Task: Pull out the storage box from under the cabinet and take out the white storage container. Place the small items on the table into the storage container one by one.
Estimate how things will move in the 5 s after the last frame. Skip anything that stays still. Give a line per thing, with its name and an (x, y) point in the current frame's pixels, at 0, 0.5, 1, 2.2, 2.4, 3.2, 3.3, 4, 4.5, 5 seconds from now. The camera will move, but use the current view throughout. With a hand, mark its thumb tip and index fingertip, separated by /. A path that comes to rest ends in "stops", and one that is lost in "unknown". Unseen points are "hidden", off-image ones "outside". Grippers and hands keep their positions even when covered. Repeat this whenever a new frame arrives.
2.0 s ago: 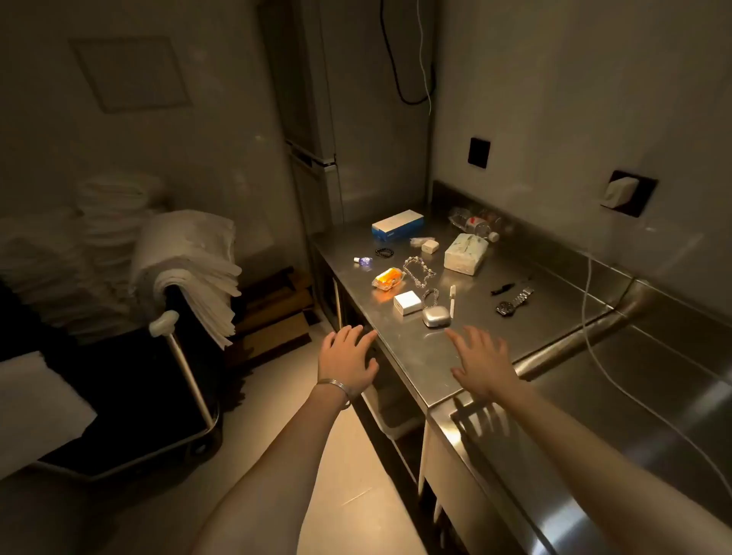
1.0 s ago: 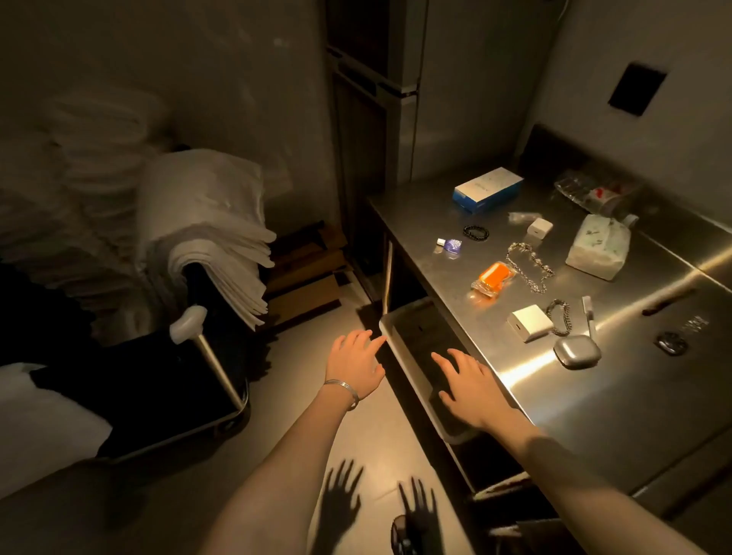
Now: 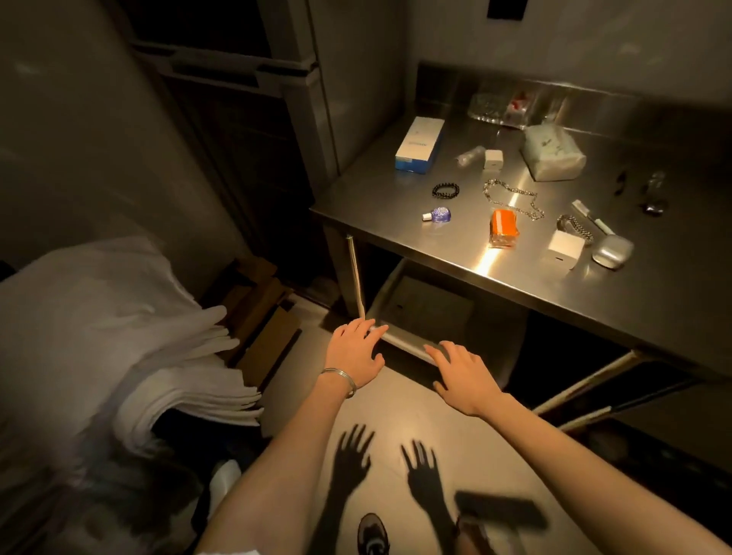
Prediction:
white open storage box: (426, 309) (426, 309) (426, 309) (434, 321) (443, 317) (410, 368) (403, 358) (409, 281) (533, 302) (521, 267)
left hand: (382, 349)/(385, 319) (409, 377)/(414, 354) (412, 374)/(416, 355) (428, 343)/(426, 328) (428, 349)/(430, 335) (410, 379)/(411, 360) (405, 368)/(407, 348) (406, 293)/(410, 274) (531, 312)/(540, 286) (516, 282)/(531, 255)
right hand: (432, 378)/(426, 340) (440, 395)/(437, 364) (437, 384)/(436, 362) (464, 346)/(459, 335) (468, 357)/(469, 347) (441, 383)/(454, 371) (438, 372)/(453, 358) (452, 310)/(472, 294) (602, 333)/(630, 318) (598, 296)/(623, 279)

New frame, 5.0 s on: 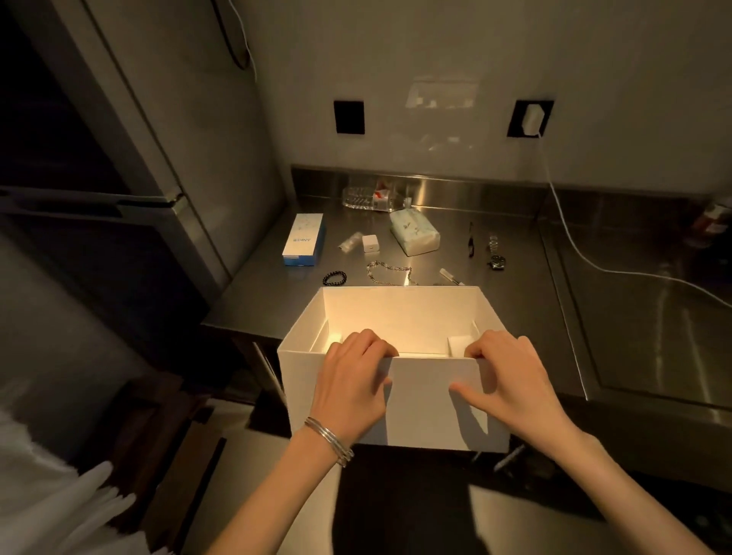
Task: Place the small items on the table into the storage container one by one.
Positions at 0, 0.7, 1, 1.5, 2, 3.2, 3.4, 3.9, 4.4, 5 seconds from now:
white open storage box: (396, 362) (184, 361) (214, 318) (247, 277) (268, 265) (297, 252) stops
orange snack packet: (388, 304) (388, 304) (388, 304) (388, 304) hidden (396, 250) (356, 207) (299, 261) (302, 260) (304, 256)
left hand: (389, 384)/(393, 360) (191, 393)/(187, 369) (221, 338)/(220, 322) (259, 319)/(263, 303) (283, 312)/(287, 294) (308, 269)/(290, 285) (299, 276)/(286, 290) (290, 280)/(271, 295) stops
right hand: (451, 384)/(465, 365) (242, 365)/(255, 343) (268, 322)/(278, 304) (300, 297)/(307, 283) (360, 292)/(364, 268) (388, 260)/(384, 231) (347, 218)/(352, 185) (297, 262)/(292, 256) (302, 260)/(300, 251) (298, 256)/(295, 249)

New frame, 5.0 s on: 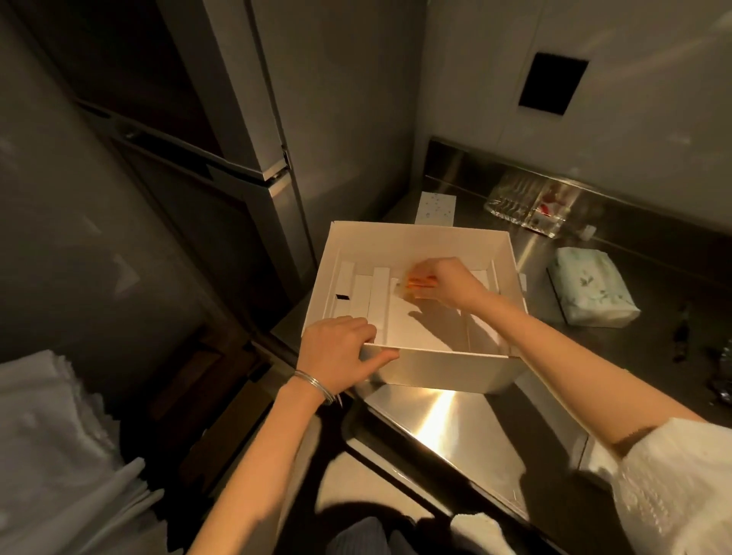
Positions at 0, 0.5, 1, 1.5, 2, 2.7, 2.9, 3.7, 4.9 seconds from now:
large white charger block: (611, 466) (611, 466) (598, 467) (509, 294) (413, 324) (409, 330) (389, 299) (361, 277) (363, 272)
left hand: (400, 345)/(367, 348) (404, 352)/(366, 353) (407, 355)/(372, 359) (407, 354)/(371, 356) (406, 352)/(373, 350) (403, 345)/(370, 354) (399, 348)/(374, 346) (395, 348)/(368, 352) (503, 364)/(482, 365)
right hand: (412, 290)/(409, 275) (576, 405)/(563, 375) (592, 488)/(583, 434) (497, 315)/(491, 265) (415, 341)/(400, 313) (394, 345)/(395, 323) (383, 311)/(380, 285) (368, 283)/(355, 273) (662, 498)/(657, 448)

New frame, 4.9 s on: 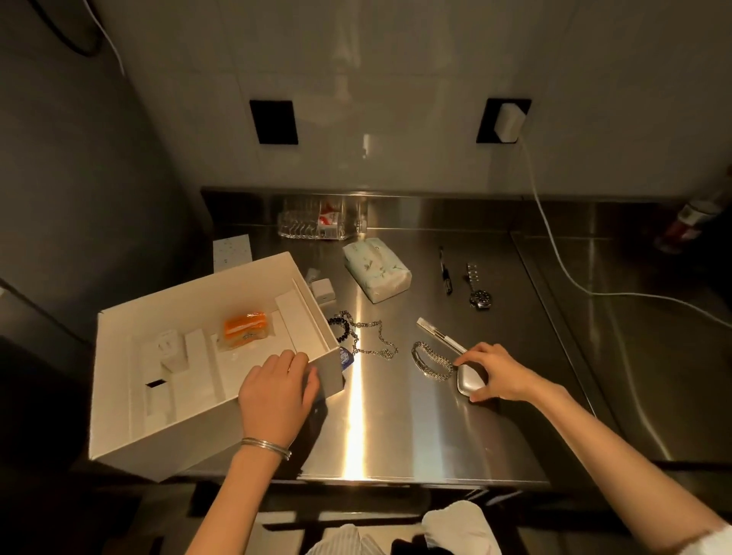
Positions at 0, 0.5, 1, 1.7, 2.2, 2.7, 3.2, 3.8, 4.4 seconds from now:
silver earbud case: (470, 379) (284, 271) (163, 386) (170, 385) (174, 378) stops
small white charger cube: (323, 292) hidden hidden hidden hidden (318, 288) (329, 262) (166, 349) (178, 413)
left hand: (312, 366)/(300, 376) (247, 416)/(243, 395) (158, 445)/(139, 447) (163, 431)/(145, 438) (222, 406)/(220, 410) (234, 401)/(223, 411) (231, 401)/(221, 411) (163, 429)/(163, 429) (161, 429)/(166, 429)
right hand: (467, 397)/(454, 363) (287, 289)/(271, 249) (169, 404)/(153, 375) (182, 398)/(191, 375) (273, 289)/(269, 288) (319, 305)/(310, 281) (324, 265)/(323, 256) (167, 350)/(168, 335) (182, 408)/(161, 411)

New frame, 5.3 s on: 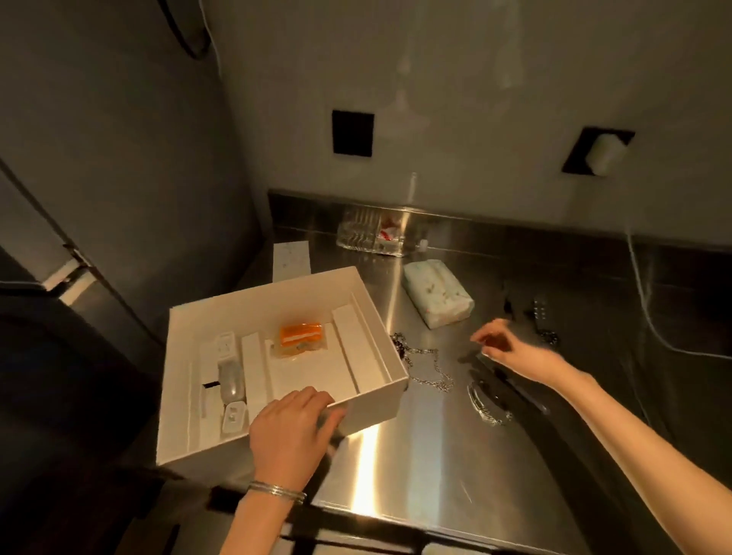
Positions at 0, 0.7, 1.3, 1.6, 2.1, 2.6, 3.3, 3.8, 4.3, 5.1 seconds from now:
silver chain bracelet: (488, 403) (482, 394) (354, 301) (317, 324) (322, 333) (329, 349) stops
black coiled hair tie: (397, 347) (397, 347) hidden hidden hidden hidden hidden (399, 345) (400, 310) (325, 339)
left hand: (346, 406)/(334, 414) (348, 407)/(328, 416) (315, 433)/(298, 432) (312, 418)/(298, 429) (310, 418)/(295, 426) (312, 415)/(296, 423) (312, 416)/(295, 427) (317, 418)/(299, 426) (315, 416)/(297, 423) (309, 417)/(293, 424)
right hand: (482, 352)/(469, 344) (474, 410)/(489, 377) (361, 320)/(353, 290) (313, 325)/(317, 309) (319, 332)/(322, 323) (327, 343)/(328, 343) (349, 315)/(345, 316) (406, 356)/(407, 345) (414, 301)/(411, 301) (320, 323)/(323, 327)

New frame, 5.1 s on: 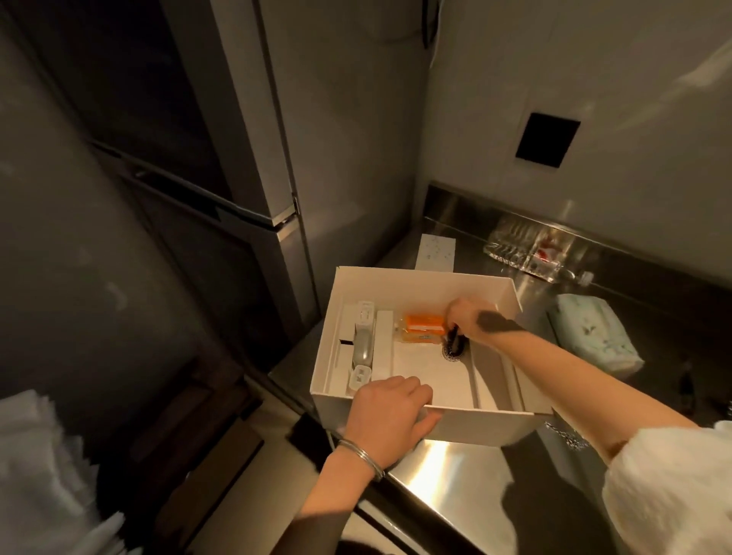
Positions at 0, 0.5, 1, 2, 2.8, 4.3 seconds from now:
silver chain necklace: (565, 435) (565, 435) (565, 435) (565, 435) (559, 410) (491, 263)
right hand: (455, 323)/(456, 328) (449, 331)/(454, 331) (446, 355)/(453, 332) (539, 351)/(532, 345) (577, 434)/(584, 433) (513, 204)/(504, 204)

